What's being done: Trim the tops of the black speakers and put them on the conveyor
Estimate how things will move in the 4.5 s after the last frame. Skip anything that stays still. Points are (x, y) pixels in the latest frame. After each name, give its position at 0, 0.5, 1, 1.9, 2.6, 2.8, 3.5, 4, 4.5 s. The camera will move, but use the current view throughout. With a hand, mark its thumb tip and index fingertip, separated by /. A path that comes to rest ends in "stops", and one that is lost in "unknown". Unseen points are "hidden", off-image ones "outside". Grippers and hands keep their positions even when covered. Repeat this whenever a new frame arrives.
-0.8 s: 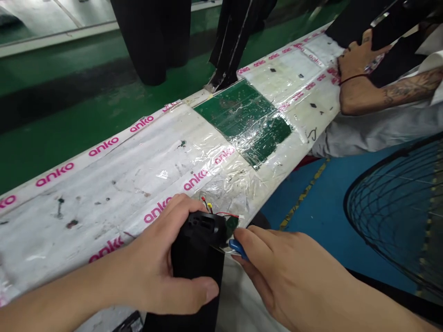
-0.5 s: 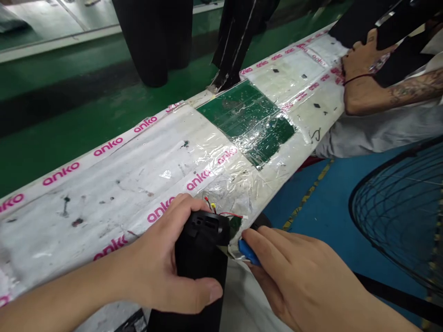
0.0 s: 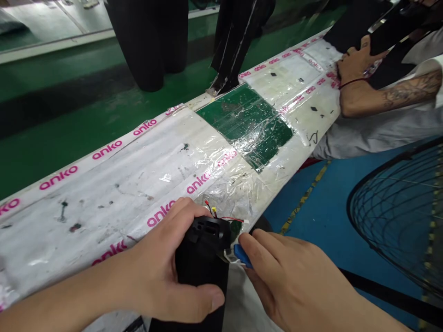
blue-handled trimming tool: (241, 255) (243, 257) (241, 256) (269, 260) (242, 251) (242, 251) (244, 249) (245, 253) (242, 251)
right hand: (257, 255)/(236, 248) (256, 257)/(234, 244) (264, 258)/(238, 248) (281, 261)/(259, 260) (259, 254)/(243, 241) (261, 255)/(240, 237) (265, 257)/(245, 242) (267, 258)/(245, 247) (269, 259)/(242, 243)

